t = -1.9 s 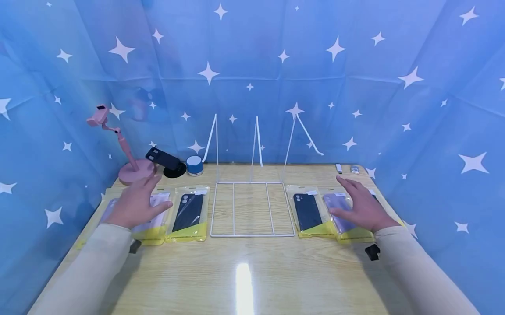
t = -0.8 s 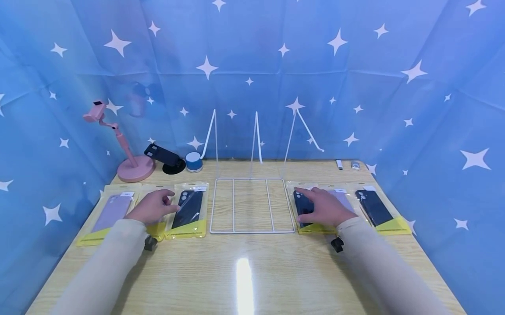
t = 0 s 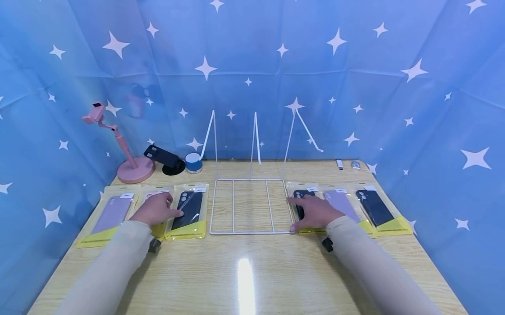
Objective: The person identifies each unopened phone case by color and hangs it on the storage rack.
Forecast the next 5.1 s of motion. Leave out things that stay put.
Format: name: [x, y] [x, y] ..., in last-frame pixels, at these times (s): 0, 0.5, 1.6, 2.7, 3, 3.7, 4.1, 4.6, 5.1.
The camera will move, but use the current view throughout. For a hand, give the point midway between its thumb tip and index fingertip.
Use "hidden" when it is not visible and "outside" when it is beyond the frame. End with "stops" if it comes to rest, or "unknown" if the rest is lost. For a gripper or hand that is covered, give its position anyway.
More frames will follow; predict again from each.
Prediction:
black phone case in yellow packaging: [188, 210] [188, 210] [188, 209] [184, 206] [183, 200] [188, 192] [191, 191] [194, 195] [197, 199]
left hand: [183, 209] [182, 214] [179, 210] [183, 196] [182, 194] [185, 186] [186, 186] [189, 190] [189, 195]

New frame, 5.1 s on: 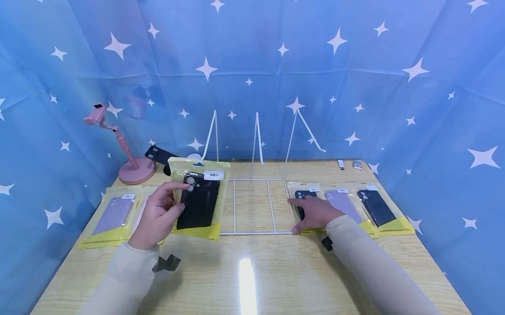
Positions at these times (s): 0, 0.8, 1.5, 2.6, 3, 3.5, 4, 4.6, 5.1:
black phone case in yellow packaging: [198, 199] [203, 195] [204, 187] [209, 170] [211, 165] [212, 161] [214, 154] [215, 147] [214, 144]
left hand: [190, 195] [194, 192] [197, 183] [204, 164] [206, 159] [208, 154] [211, 149] [212, 142] [211, 141]

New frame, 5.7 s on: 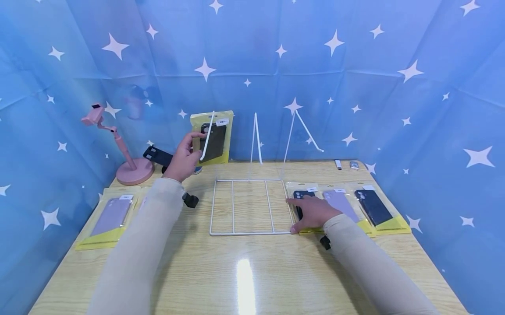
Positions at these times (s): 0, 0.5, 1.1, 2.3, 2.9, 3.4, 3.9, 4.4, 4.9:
left hand: [208, 142] [200, 156] [209, 188] [221, 215] stops

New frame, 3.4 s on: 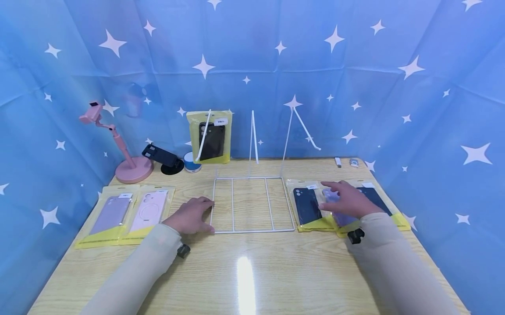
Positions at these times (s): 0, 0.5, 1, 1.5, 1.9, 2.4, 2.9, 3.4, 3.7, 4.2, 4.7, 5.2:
black phone case in yellow packaging: [375, 204] [375, 204] [375, 204] [375, 204] [373, 205] [372, 204] [373, 203] [374, 202] [377, 198] [371, 182] [342, 181] [311, 188]
right hand: [326, 195] [356, 190] [375, 192] [377, 195] [380, 196] [382, 198] [382, 195] [383, 189] [385, 186] [381, 173] [355, 175] [324, 182]

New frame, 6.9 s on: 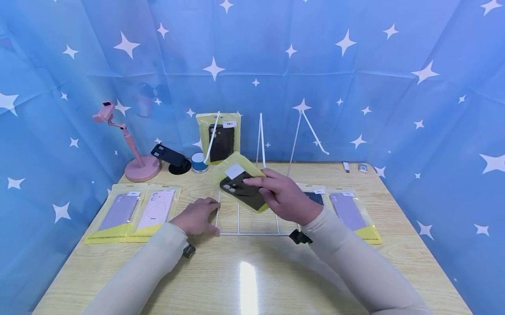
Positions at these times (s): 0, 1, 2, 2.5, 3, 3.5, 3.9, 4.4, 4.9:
black phone case in yellow packaging: [243, 186] [227, 179] [231, 165] [229, 157] [230, 151] [230, 146] [230, 146] [229, 145] [217, 143]
right hand: [258, 185] [245, 180] [246, 163] [244, 155] [243, 147] [242, 142] [241, 141] [238, 146] [245, 150]

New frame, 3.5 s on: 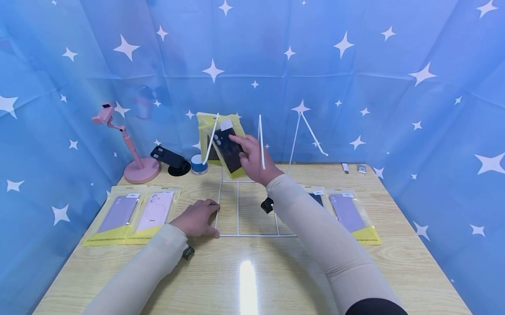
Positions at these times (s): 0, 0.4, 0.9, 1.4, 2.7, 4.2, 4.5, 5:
black phone case in yellow packaging: [230, 148] [229, 147] [228, 146] [217, 145] stops
right hand: [241, 143] [241, 143] [237, 147] [244, 152] [313, 182] [328, 204] stops

